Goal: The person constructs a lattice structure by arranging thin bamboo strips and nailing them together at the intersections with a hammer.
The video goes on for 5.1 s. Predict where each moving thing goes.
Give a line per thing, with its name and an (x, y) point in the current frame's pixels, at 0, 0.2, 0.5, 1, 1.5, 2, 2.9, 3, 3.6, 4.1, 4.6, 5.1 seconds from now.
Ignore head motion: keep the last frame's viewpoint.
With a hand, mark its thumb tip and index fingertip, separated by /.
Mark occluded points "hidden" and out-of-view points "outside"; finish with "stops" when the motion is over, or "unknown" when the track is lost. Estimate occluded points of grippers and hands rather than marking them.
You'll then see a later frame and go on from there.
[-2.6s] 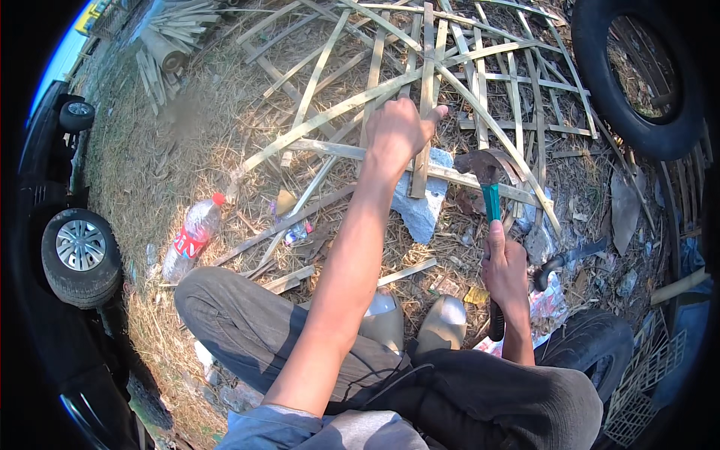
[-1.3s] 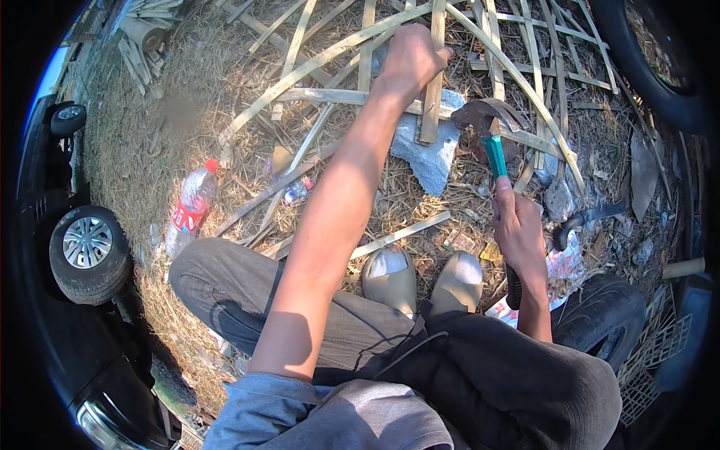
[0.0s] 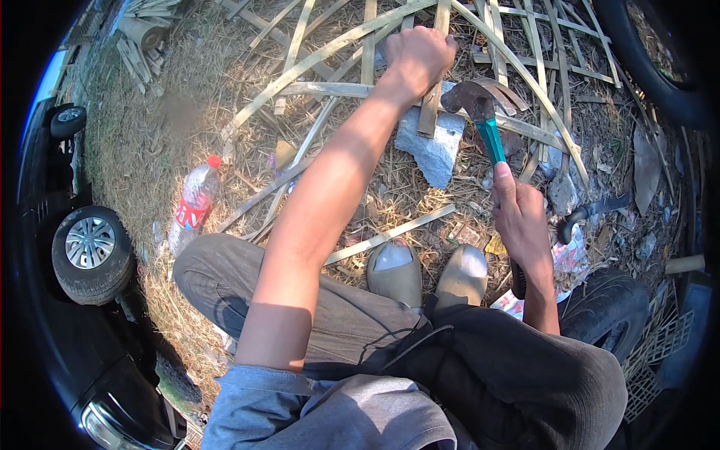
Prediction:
claw hammer with green and black handle: (496, 155) (497, 153) (497, 154) (499, 146) (497, 135) (493, 129) (542, 148) (478, 150) (583, 154) (555, 154) (558, 146) (621, 152)
bamboo lattice panel with diagonal cross braces: (439, 9) (442, 10) (443, 12) (441, 19) (434, 45) (442, 87) (451, 89) (442, 93) (447, 88) (444, 28) (446, 82) (456, 11)
left hand: (454, 41)/(433, 50) (450, 41)/(437, 51) (449, 41)/(438, 49) (453, 44)/(438, 50) (449, 46)/(439, 48) (455, 68)/(442, 59) (438, 46)/(435, 44) (446, 44)/(443, 43) (445, 48)/(441, 47) (436, 41)/(433, 41) (448, 36)/(445, 39) (463, 45)/(440, 54)
right hand: (502, 166)/(500, 211) (502, 165)/(501, 210) (501, 164)/(501, 210) (504, 162)/(503, 203) (498, 149)/(499, 196) (500, 143)/(508, 192) (510, 165)/(505, 202) (487, 162)/(497, 197) (556, 166)/(531, 193) (546, 170)/(523, 208) (547, 166)/(525, 195) (630, 162)/(584, 187)

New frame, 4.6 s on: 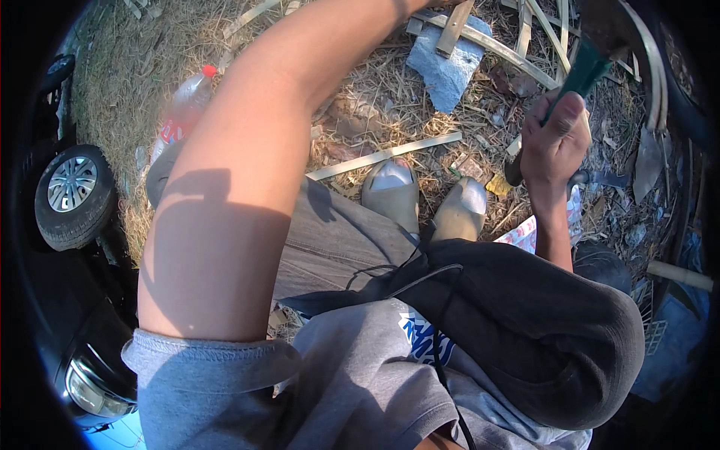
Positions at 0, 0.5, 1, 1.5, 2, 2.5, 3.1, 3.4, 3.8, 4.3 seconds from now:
claw hammer with green and black handle: (577, 83) (635, 106) (641, 158) (621, 157) (586, 172) (563, 173) (559, 173) (557, 176) (549, 172) (551, 171)
bamboo lattice panel with diagonal cross braces: (459, 20) outside outside outside outside outside outside outside outside outside
left hand: outside outside outside outside outside (495, 24)/(474, 5) (501, 17)/(476, 7) (503, 24)/(479, 11) (521, 16)/(486, 2) (515, 12)/(494, 8)
right hand: (567, 95)/(537, 125) (644, 115)/(597, 131) (647, 166)/(609, 171) (626, 166)/(593, 178) (590, 177)/(564, 191) (567, 178)/(540, 197) (563, 180)/(539, 199) (561, 182)/(538, 198) (537, 173)/(524, 186) (537, 172)/(523, 186)

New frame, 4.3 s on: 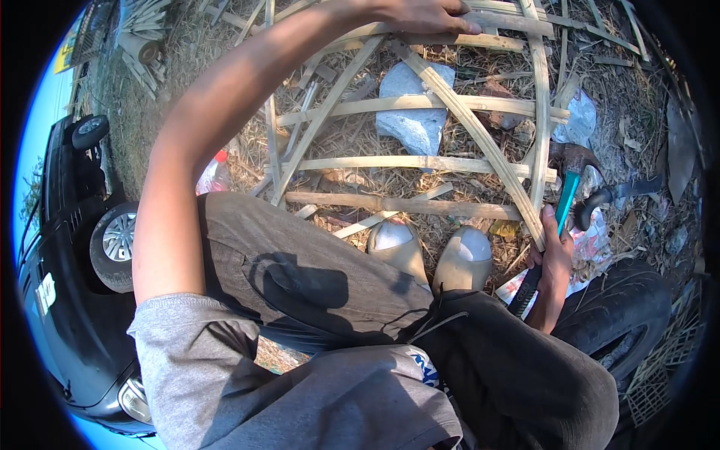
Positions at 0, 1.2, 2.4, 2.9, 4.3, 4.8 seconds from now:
claw hammer with green and black handle: (566, 202) (557, 213) (558, 208) (533, 196) (531, 238) (532, 164)
bamboo lattice panel with diagonal cross braces: (388, 40) (377, 49) (325, 35) outside outside outside
left hand: (479, 27)/(463, 26) (534, 51)/(477, 58) (420, 89)/(381, 60) (385, 79)/(396, 15) (537, 277)/(528, 265) (555, 202)/(550, 196)
right hand: (548, 208)/(537, 223) (539, 211)/(532, 238) (544, 210)/(541, 234) (514, 195)/(514, 211) (561, 286)/(560, 285) (584, 198)/(575, 190)

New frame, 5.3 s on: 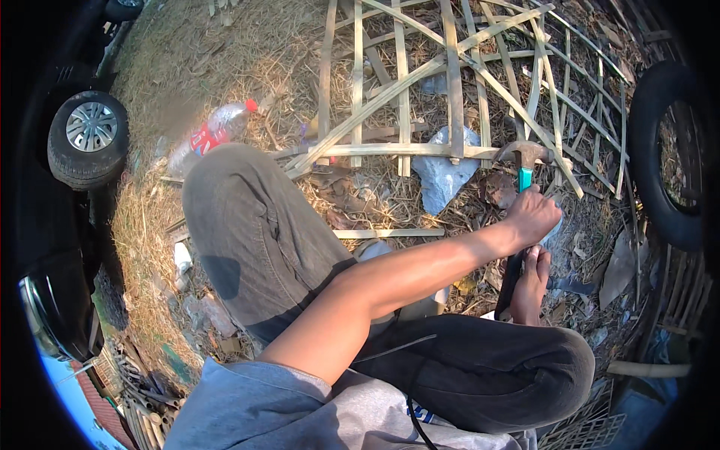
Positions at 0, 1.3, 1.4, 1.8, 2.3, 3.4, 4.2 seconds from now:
claw hammer with green and black handle: (523, 205) (592, 164) (601, 169) (595, 181) (567, 165) (542, 169) (520, 168)
bamboo lattice panel with diagonal cross braces: (452, 54) (447, 54) (448, 58) (500, 76) (499, 71) (495, 75) (492, 82)
left hand: (536, 230)/(533, 226) (465, 78)/(443, 94) (468, 84)/(444, 98) (498, 94)/(463, 96) (494, 54)/(479, 70) (450, 147)/(442, 134) (412, 137)/(428, 140)
right hand: (540, 245)/(532, 244) (626, 190)/(617, 196) (629, 199)/(620, 204) (624, 200)/(615, 208) (610, 193)/(594, 191) (550, 187)/(535, 186) (535, 173)/(518, 178)

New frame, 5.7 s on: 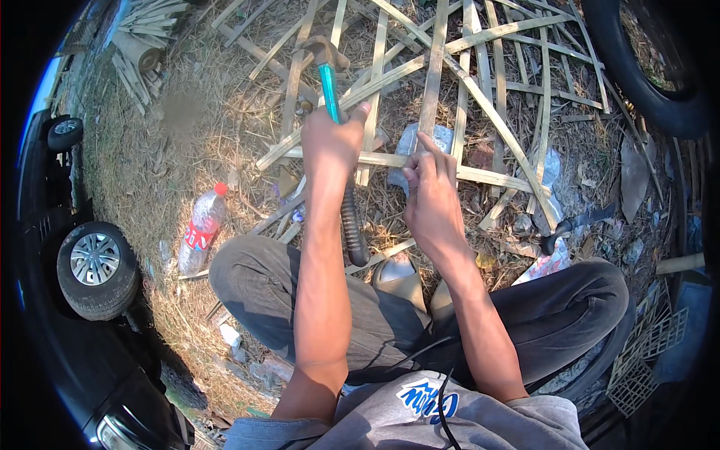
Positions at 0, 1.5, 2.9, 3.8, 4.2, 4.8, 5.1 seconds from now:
claw hammer with green and black handle: (335, 121) (351, 127) (367, 131) (390, 135) (388, 134) (399, 150) (398, 146)
small nail: hidden (457, 150) (424, 163) (426, 161) (428, 157) (443, 128) (382, 74)
left hand: (367, 106)/(348, 126) (377, 117)/(361, 143) (413, 147)/(373, 156) (422, 163)/(416, 146) (419, 160)/(418, 151) (430, 133)/(430, 124) (366, 85)/(359, 73)
right hand: (416, 181)/(412, 158) (457, 147)/(459, 142) (429, 162)/(431, 158) (426, 168)/(440, 147) (422, 169)/(442, 150) (401, 198)/(417, 201) (408, 223)/(422, 227)

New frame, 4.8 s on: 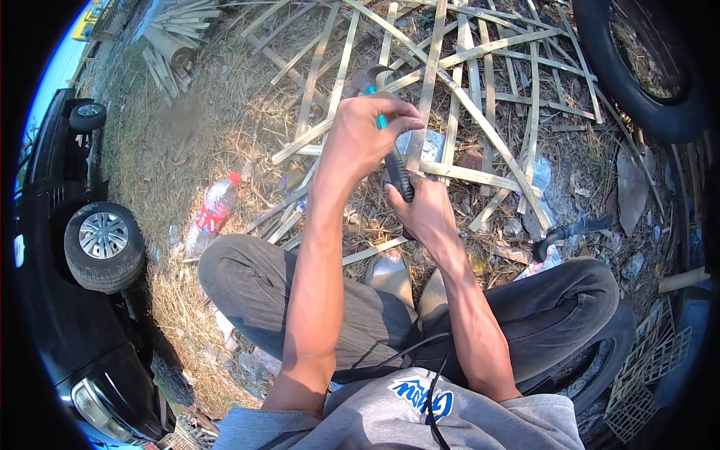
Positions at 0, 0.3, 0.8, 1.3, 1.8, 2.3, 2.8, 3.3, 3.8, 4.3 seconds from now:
claw hammer with green and black handle: (388, 144) (390, 143) (472, 112) (501, 109) (528, 117) (591, 104) (614, 110) (466, 178) (483, 184) (469, 171)
small nail: (423, 123) (364, 71) (407, 117) (417, 148) (419, 151) stops
left hand: (412, 126)/(412, 120) (352, 78)/(348, 71) (402, 119)/(399, 109) (410, 152)/(416, 143) (408, 156)/(417, 146) (415, 155)/(418, 145) (414, 159)/(411, 149) (418, 159)/(415, 150) (419, 161)/(417, 154) (413, 160)/(413, 154)
right hand: (391, 190)/(407, 195) (396, 212)/(410, 218) (454, 160)/(466, 180) (472, 144)/(479, 168) (492, 142)/(497, 165) (550, 133)/(552, 159) (598, 148)/(608, 178) (469, 214)/(483, 227) (469, 214)/(477, 235) (455, 201)/(464, 223)

